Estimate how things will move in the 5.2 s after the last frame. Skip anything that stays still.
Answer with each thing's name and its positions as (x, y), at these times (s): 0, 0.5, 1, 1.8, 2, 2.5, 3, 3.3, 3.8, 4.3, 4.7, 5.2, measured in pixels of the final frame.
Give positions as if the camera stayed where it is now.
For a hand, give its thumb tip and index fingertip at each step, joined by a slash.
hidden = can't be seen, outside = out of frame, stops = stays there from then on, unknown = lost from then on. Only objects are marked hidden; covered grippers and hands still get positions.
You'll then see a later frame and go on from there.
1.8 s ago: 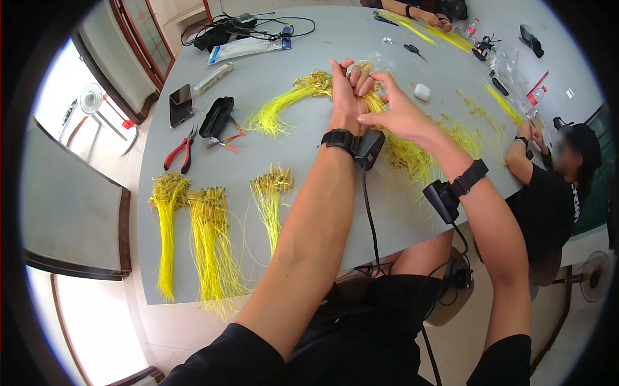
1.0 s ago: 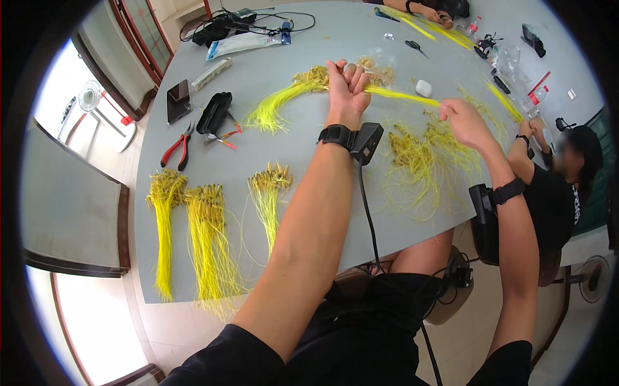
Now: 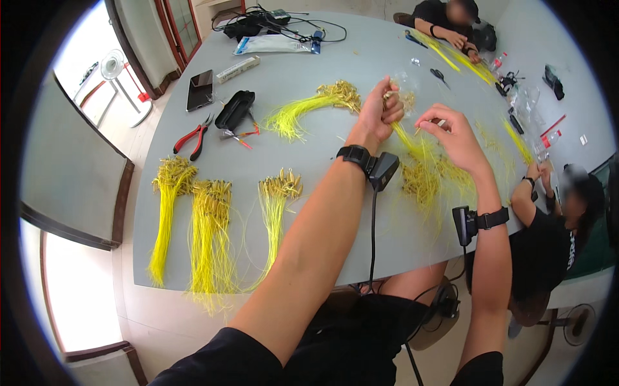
bunch of yellow fishing rigs: (403, 136) (403, 143) (402, 149) (402, 150) (404, 148) (408, 142) (408, 139) (409, 137) (407, 140) (406, 144) stops
yellow line rig with brass spring: (417, 133) (422, 115) (424, 121) (430, 119) (430, 118) (448, 92) (194, 326) (199, 238) hidden hidden hidden hidden
yellow line rig with brass spring: hidden hidden hidden hidden hidden hidden hidden hidden hidden hidden (406, 186) (428, 141)
left hand: (388, 77)/(394, 90) (416, 96)/(419, 102) (423, 102)/(428, 112) (425, 115)/(430, 123) (426, 115)/(431, 123) (426, 108)/(432, 113) (426, 107)/(432, 112) (425, 106)/(432, 112) (411, 92)/(420, 96) (406, 92)/(413, 100) (408, 95)/(415, 104) (413, 97)/(420, 109)
right hand: (424, 125)/(423, 127) (430, 113)/(426, 114) (434, 114)/(430, 116) (443, 109)/(437, 110) (448, 107)/(441, 109) (484, 71)/(479, 69) (203, 291)/(190, 292) (196, 219)/(199, 214) (278, 142)/(273, 135) (448, 193)/(447, 189) (413, 189)/(415, 185) (432, 137)/(433, 137)

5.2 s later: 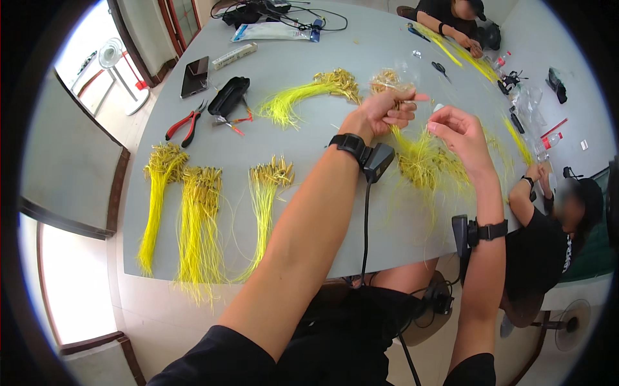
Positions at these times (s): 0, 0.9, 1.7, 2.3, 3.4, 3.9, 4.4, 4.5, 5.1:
bunch of yellow fishing rigs: (399, 138) (395, 145) (395, 140) (397, 137) (397, 147) (402, 147) (411, 143) (413, 142) (425, 138)
yellow line rig with brass spring: (427, 132) (436, 117) (428, 121) (425, 116) (431, 121) (469, 97) (209, 311) (193, 304) (272, 181)
left hand: (412, 87)/(420, 100) (427, 117)/(433, 124) (425, 113)/(427, 117) (418, 98)/(421, 103) (431, 118)/(435, 128) (429, 120)/(438, 125) (430, 116)/(436, 123) (429, 116)/(435, 123) (430, 106)/(434, 116)
right hand: (430, 128)/(432, 128) (454, 106)/(452, 105) (437, 113)/(442, 122) (444, 111)/(446, 119) (449, 110)/(447, 111) (502, 82)/(500, 76) (227, 276)/(214, 257) (197, 291)/(190, 271) (277, 154)/(284, 152)

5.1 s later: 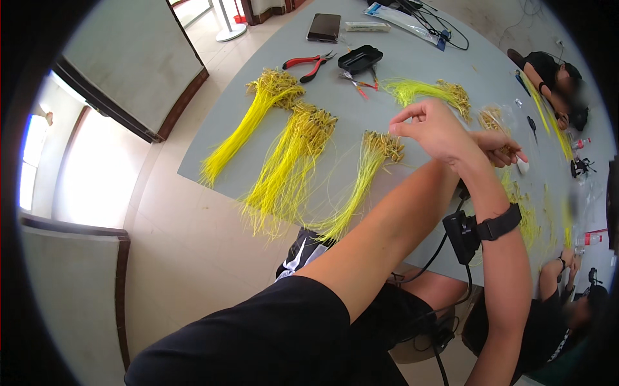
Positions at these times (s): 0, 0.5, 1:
bunch of yellow fishing rigs: (507, 179) (491, 167) (488, 167)
left hand: (521, 155)/(521, 165) (514, 124)/(499, 132) (510, 121)/(499, 130)
right hand: (396, 130)/(401, 132) (530, 187)/(529, 186) (526, 209)/(527, 210)

